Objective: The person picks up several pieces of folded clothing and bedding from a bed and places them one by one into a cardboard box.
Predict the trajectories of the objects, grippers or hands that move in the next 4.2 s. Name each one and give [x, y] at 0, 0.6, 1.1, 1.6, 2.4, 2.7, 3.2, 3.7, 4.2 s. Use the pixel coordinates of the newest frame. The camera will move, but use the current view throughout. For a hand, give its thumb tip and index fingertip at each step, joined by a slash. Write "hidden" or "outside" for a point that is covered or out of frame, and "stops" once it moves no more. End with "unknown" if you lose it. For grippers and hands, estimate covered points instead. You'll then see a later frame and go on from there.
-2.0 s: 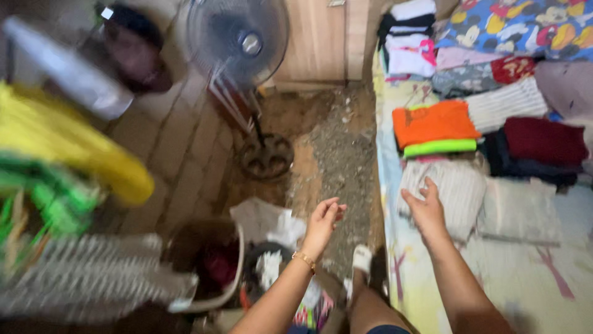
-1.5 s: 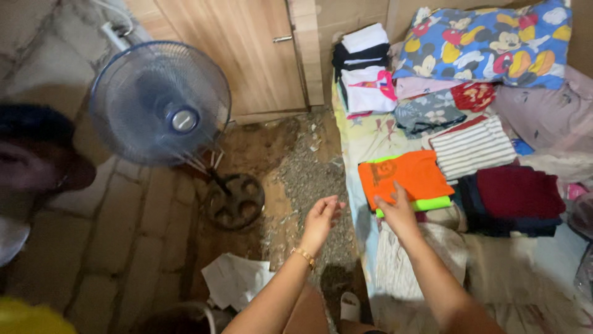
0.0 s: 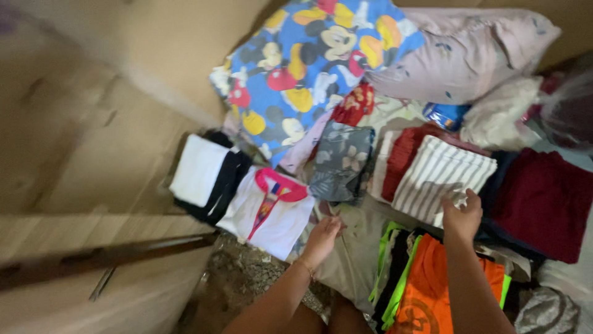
striped folded garment stack: [443, 181] [442, 191] [439, 189] [436, 190] [455, 201] [426, 194] [426, 185] [416, 182] [376, 206]
left hand: [338, 221]/[340, 218] [439, 174]/[428, 169] [438, 175]/[413, 156] [441, 172]/[419, 160] [444, 202]/[425, 171] [408, 188]/[408, 175] [422, 182]/[410, 154] [412, 171]/[402, 165] [369, 197]/[364, 186]
right hand: [444, 196]/[468, 191] [453, 189]/[463, 190] [456, 184]/[459, 188] [462, 188]/[454, 188] [459, 212]/[459, 198] [435, 199]/[448, 177] [444, 175]/[455, 172] [432, 180]/[441, 176] [391, 205]/[408, 199]

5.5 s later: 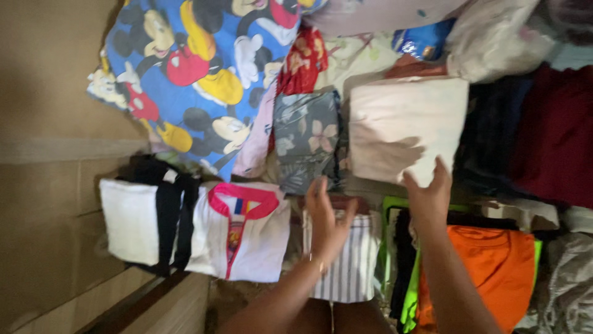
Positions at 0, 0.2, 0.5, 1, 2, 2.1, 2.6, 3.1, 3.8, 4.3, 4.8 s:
white folded garment: [406, 130] [411, 122] [419, 118] [391, 179] [299, 320] [327, 296] [346, 251] [341, 252] stops
grey-blue floral folded cloth: [309, 141] [309, 141] [309, 141] [309, 141] [309, 141] [309, 141] [309, 141] [309, 141] [316, 127] [473, 101] [467, 99]
left hand: [354, 203]/[322, 179] [378, 134]/[348, 124] [390, 112]/[373, 113] [333, 191]/[350, 172] [282, 304]/[291, 280] [288, 305]/[296, 282] [325, 263]/[315, 238] [309, 217]/[298, 203] [305, 129]/[291, 107] [414, 112]/[404, 92] [432, 102]/[413, 94]
right hand: [404, 174]/[441, 157] [429, 131]/[473, 118] [447, 121]/[454, 115] [435, 215]/[434, 199] outside/[326, 317] [362, 307]/[351, 280] [336, 277]/[350, 251] [337, 269]/[348, 241] [387, 214]/[391, 198] [522, 165]/[523, 151] [459, 120]/[485, 122]

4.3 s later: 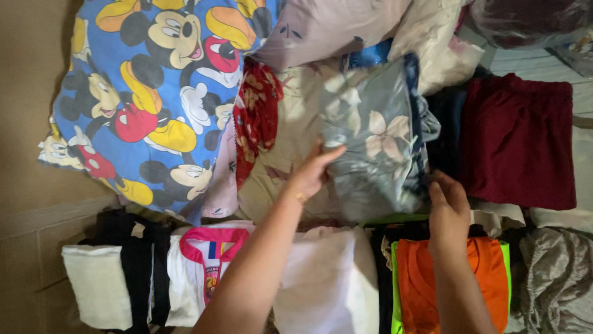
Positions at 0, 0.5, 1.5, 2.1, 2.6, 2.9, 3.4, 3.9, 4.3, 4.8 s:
grey-blue floral folded cloth: [375, 139] [376, 136] [354, 144] [288, 278] outside outside outside outside outside outside
salmon folded garment: [362, 155] [362, 155] [394, 98] [321, 178] hidden hidden hidden hidden hidden hidden
left hand: [340, 152]/[335, 134] [359, 139]/[347, 133] [331, 135]/[330, 143] [247, 248]/[277, 240] outside outside unknown
right hand: [434, 183]/[436, 171] [388, 150]/[412, 147] [365, 151]/[374, 135] outside/[321, 271] outside outside outside outside unknown

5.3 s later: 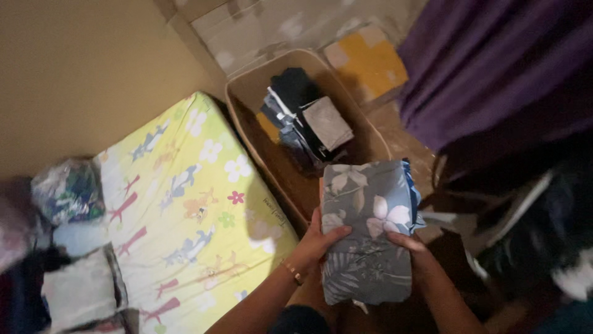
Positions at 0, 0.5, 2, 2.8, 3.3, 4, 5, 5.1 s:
grey-blue floral folded cloth: [368, 232] [372, 167] [319, 98] [319, 98] [319, 98] hidden hidden hidden
salmon folded garment: [322, 190] [330, 151] [300, 114] [300, 114] [300, 114] hidden hidden hidden
left hand: [348, 228]/[332, 204] [352, 148]/[336, 151] [315, 110]/[295, 121] [321, 145]/[318, 152] [211, 276]/[201, 286] outside outside outside
right hand: [393, 236]/[379, 229] [394, 167]/[387, 164] [335, 88]/[340, 83] [334, 143]/[329, 139] [228, 235]/[215, 211] outside outside outside

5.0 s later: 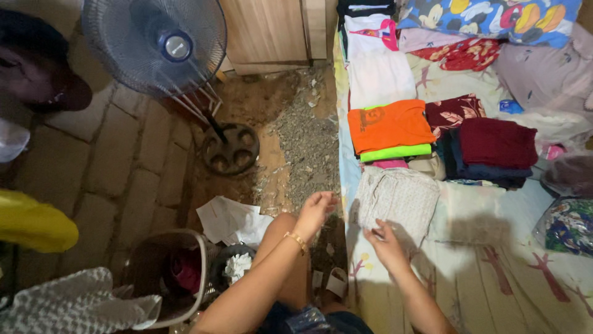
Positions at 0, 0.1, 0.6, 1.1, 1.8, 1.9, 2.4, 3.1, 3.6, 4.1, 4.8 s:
maroon leaf-print folded cloth: [454, 113] [454, 113] [454, 113] [454, 113] [454, 113] [447, 116] [449, 124] [388, 51] [347, 66] [354, 90] [354, 90]
left hand: [328, 193]/[334, 195] [328, 180]/[334, 184] [328, 125]/[333, 128] [346, 74]/[352, 77] [386, 34]/[388, 43] [386, 36]/[388, 45] [389, 27]/[391, 35] [396, 11]/[396, 31] [345, 45]/[346, 56] [355, 61]/[358, 58] [359, 68]/[357, 77]
right hand: [366, 231]/[377, 221] [358, 223]/[369, 213] [360, 153]/[365, 153] [360, 101]/[360, 105] [438, 103]/[436, 109] [436, 111]/[434, 117] [448, 117]/[448, 122] [402, 20]/[408, 25] [358, 60]/[363, 66] [363, 104]/[372, 109] [369, 84]/[368, 103]

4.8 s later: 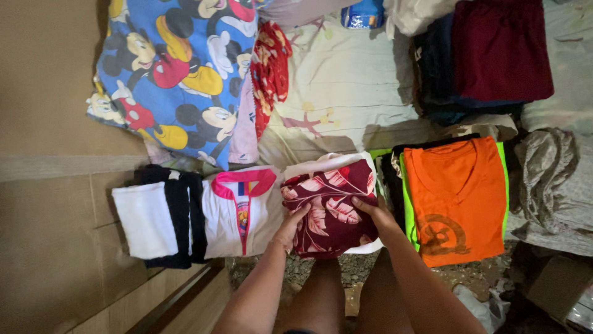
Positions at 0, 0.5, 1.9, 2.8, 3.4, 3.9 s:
white folded garment: [329, 164] [326, 163] [500, 246] outside outside outside
maroon leaf-print folded cloth: [331, 209] [323, 209] [408, 302] outside outside outside
left hand: [309, 207]/[301, 199] [289, 200]/[297, 202] [361, 219]/[379, 235] outside outside outside
right hand: [355, 200]/[366, 193] [354, 197]/[353, 197] outside/[592, 332] outside outside outside

